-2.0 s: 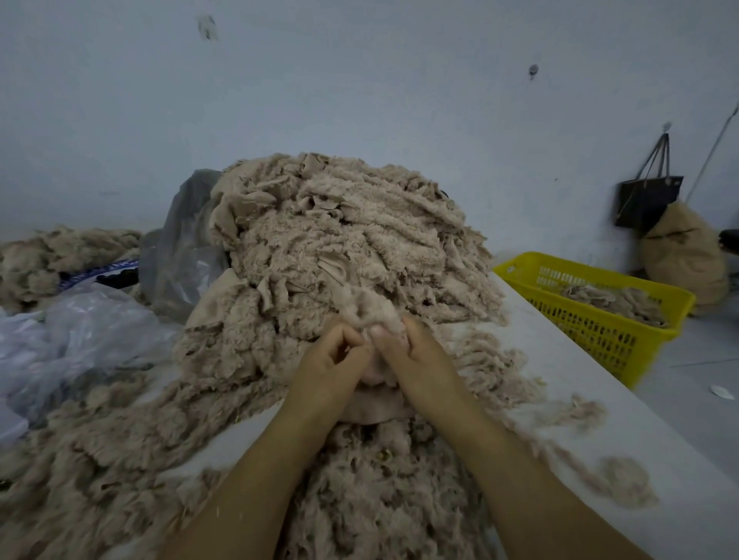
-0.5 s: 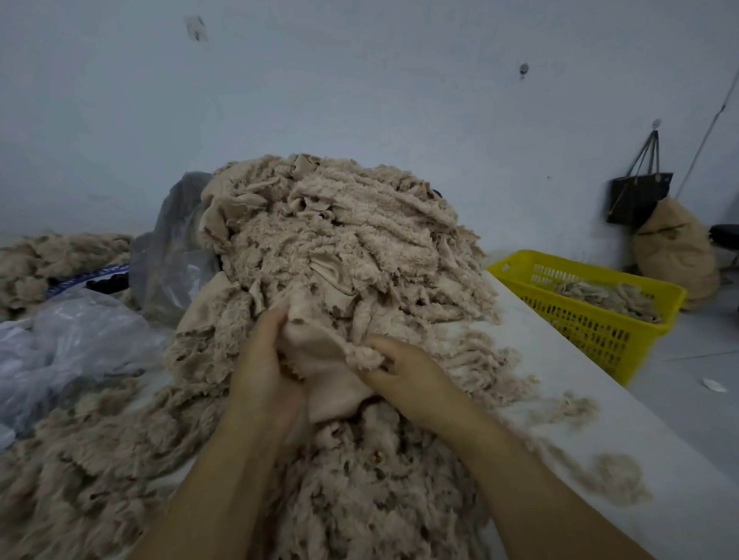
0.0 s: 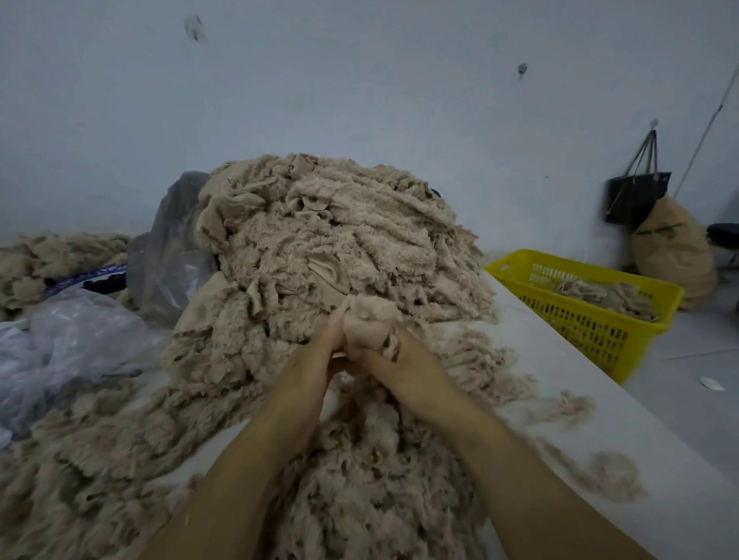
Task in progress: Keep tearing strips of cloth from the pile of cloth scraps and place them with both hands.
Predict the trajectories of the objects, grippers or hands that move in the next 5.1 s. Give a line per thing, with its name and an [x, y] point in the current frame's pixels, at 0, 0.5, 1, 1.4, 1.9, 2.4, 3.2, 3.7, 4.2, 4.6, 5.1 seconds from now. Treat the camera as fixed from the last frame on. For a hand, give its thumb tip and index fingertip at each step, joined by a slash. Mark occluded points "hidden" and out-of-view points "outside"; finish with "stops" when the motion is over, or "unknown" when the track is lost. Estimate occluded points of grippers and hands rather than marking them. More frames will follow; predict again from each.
beige plush cloth scrap: [369, 329] [670, 333] hidden hidden hidden hidden hidden hidden hidden hidden hidden
beige plush cloth scrap: hidden [382, 384] [376, 336] [377, 341] [353, 342] [384, 373] [330, 345] [364, 354] [345, 348] [347, 334] [325, 332]
left hand: [335, 310]/[380, 325] [363, 365]/[366, 349] [400, 364]/[396, 361] [363, 332]/[385, 344] [356, 334]/[362, 347] [369, 341]/[366, 379] [260, 307]/[293, 291] [372, 343]/[378, 351] [327, 320]/[347, 316] [307, 324]/[321, 325] [302, 326]/[325, 318]
right hand: [346, 339]/[346, 327] [482, 292]/[463, 304] [393, 308]/[381, 313] [387, 305]/[376, 316] [374, 320]/[348, 342] [448, 298]/[417, 329] [357, 348]/[377, 377] [368, 334]/[370, 352] [363, 329]/[372, 341] [397, 333]/[398, 325] [385, 359]/[383, 372]

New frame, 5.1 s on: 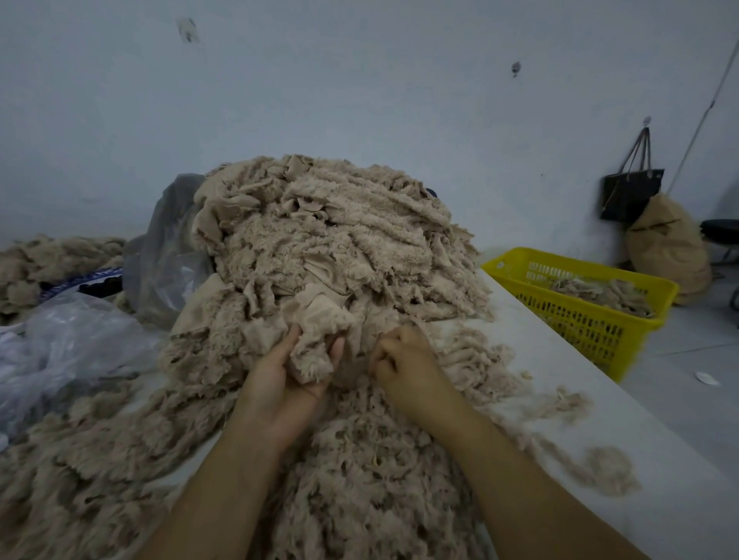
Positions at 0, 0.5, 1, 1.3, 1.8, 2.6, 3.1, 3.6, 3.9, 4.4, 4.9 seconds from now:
beige plush cloth scrap: [321, 331] [340, 365] [356, 362] [342, 358] [533, 286] hidden hidden hidden hidden hidden hidden
beige plush cloth scrap: hidden hidden hidden hidden hidden [366, 356] [357, 354] [364, 354] [361, 352] [361, 346] [376, 344]
left hand: [298, 326]/[321, 317] [324, 312]/[370, 328] [325, 318]/[351, 325] [322, 314]/[353, 326] [282, 323]/[285, 327] [353, 348]/[370, 359] [332, 332]/[338, 361] [346, 346]/[341, 371] [330, 337]/[338, 345] [337, 354]/[332, 365] [321, 348]/[329, 361]
right hand: [381, 358]/[379, 371] [343, 335]/[342, 337] [398, 305]/[383, 308] [361, 326]/[356, 338] [516, 293]/[477, 303] [353, 370]/[333, 343] [366, 340]/[349, 340] [378, 317]/[358, 342] [389, 313]/[370, 340] [385, 313]/[366, 336] [419, 301]/[398, 315]

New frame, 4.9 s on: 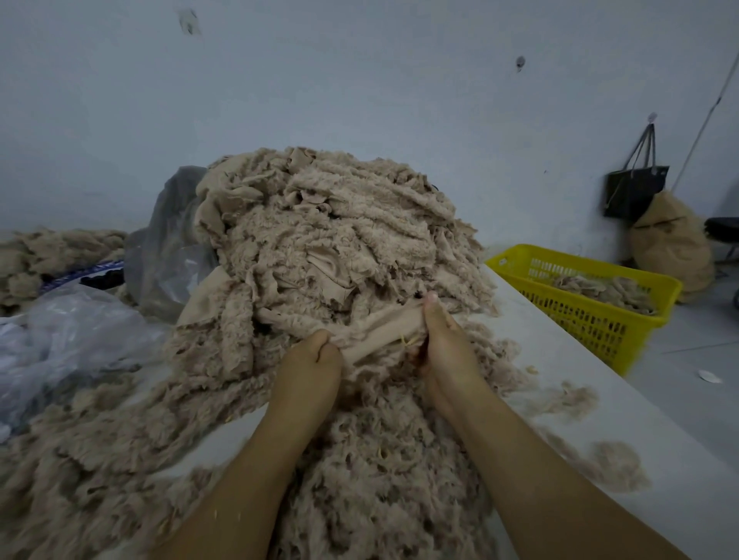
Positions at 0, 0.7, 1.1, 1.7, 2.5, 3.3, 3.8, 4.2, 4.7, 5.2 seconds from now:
beige plush cloth scrap: [381, 338] [356, 331] [339, 341] [355, 351] [359, 362] [337, 336] [366, 329] [371, 332] [372, 356] [381, 335]
left hand: [325, 342]/[333, 354] [359, 328]/[351, 382] [297, 310]/[309, 351] [334, 314]/[357, 372] [337, 310]/[338, 365] [273, 309]/[310, 329] [379, 339]/[365, 352] [341, 361]/[334, 372] [337, 350]/[331, 358] [371, 331]/[367, 338]
right hand: [425, 295]/[403, 309] [384, 301]/[364, 302] [437, 295]/[421, 328] [368, 314]/[372, 340] [384, 301]/[377, 325] [416, 306]/[418, 337] [382, 313]/[384, 342] [394, 311]/[395, 341] [419, 308]/[426, 326] [391, 299]/[376, 319]

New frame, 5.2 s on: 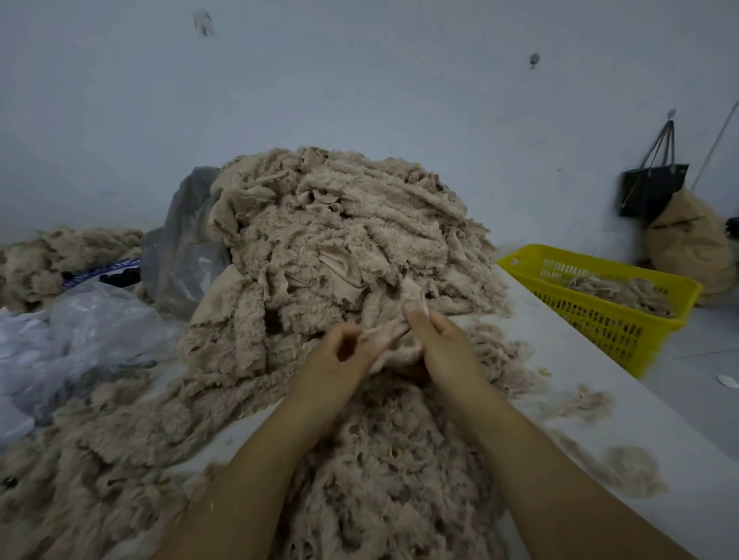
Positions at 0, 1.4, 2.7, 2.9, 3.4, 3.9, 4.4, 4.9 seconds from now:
beige plush cloth scrap: [394, 335] [398, 320] hidden hidden hidden hidden hidden hidden
beige plush cloth strip: hidden hidden [362, 329] [378, 330] [354, 344] [342, 357] [389, 351] [393, 355]
left hand: [383, 331]/[380, 338] [386, 312]/[396, 341] [364, 322]/[376, 392] [411, 351]/[425, 426] [351, 321]/[370, 329] [326, 299]/[360, 308] [335, 310]/[345, 331] [300, 306]/[307, 314]
right hand: [404, 299]/[388, 319] [416, 307]/[390, 338] [392, 319]/[365, 342] [385, 315]/[365, 331] [362, 365]/[390, 380] [362, 362]/[393, 383] [415, 317]/[428, 346] [413, 295]/[394, 333]

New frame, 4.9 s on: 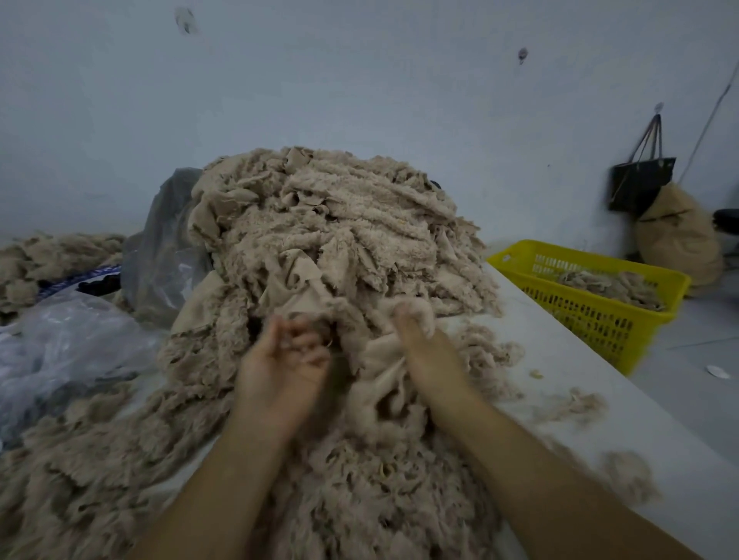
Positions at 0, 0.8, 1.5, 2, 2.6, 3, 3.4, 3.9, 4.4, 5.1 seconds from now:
beige plush cloth strip: [381, 364] [351, 340] [377, 332] [364, 362] [634, 364] hidden hidden hidden hidden hidden
large beige plush cloth scrap: hidden hidden hidden hidden [334, 311] [341, 323] [356, 340] [379, 335] [384, 345] [381, 329]
left hand: [283, 314]/[290, 323] [315, 318]/[335, 311] [284, 332]/[283, 353] [362, 321]/[366, 310] [349, 353]/[356, 345] [298, 325]/[313, 322] [365, 342]/[375, 352] [353, 325]/[379, 342] [409, 391]/[387, 424] [353, 332]/[365, 350]
right hand: [400, 301]/[381, 341] [360, 341]/[363, 368] [433, 302]/[431, 319] [367, 320]/[364, 296] [394, 319]/[380, 329] [365, 368]/[374, 386] [372, 324]/[372, 350] [433, 291]/[412, 322] [434, 299]/[427, 337] [411, 296]/[397, 327]

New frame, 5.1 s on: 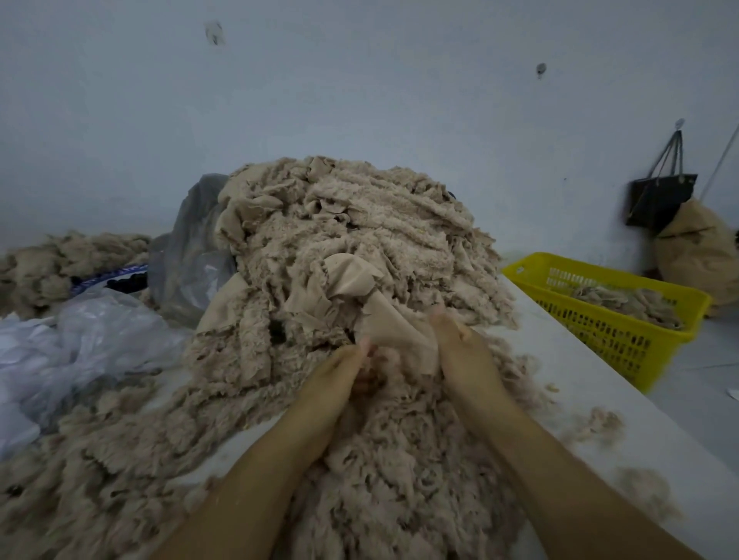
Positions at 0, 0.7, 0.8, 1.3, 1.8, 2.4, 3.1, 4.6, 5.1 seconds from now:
large beige plush cloth scrap: [398, 335] [403, 387] [406, 387] [374, 390] [373, 393] [379, 379] [375, 386] [398, 367] [396, 369]
left hand: [371, 336]/[382, 355] [410, 360]/[401, 388] [424, 374]/[409, 401] [362, 325]/[374, 343] [377, 331]/[384, 348] [322, 319]/[341, 334] [342, 337]/[368, 350] [373, 340]/[392, 336] [387, 320]/[416, 339]
right hand: [429, 304]/[413, 334] [391, 329]/[368, 357] [390, 335]/[378, 349] [358, 362]/[383, 391] [359, 379]/[390, 397] [386, 353]/[421, 389] [381, 341]/[397, 368] [407, 309]/[388, 318] [411, 320]/[394, 324]

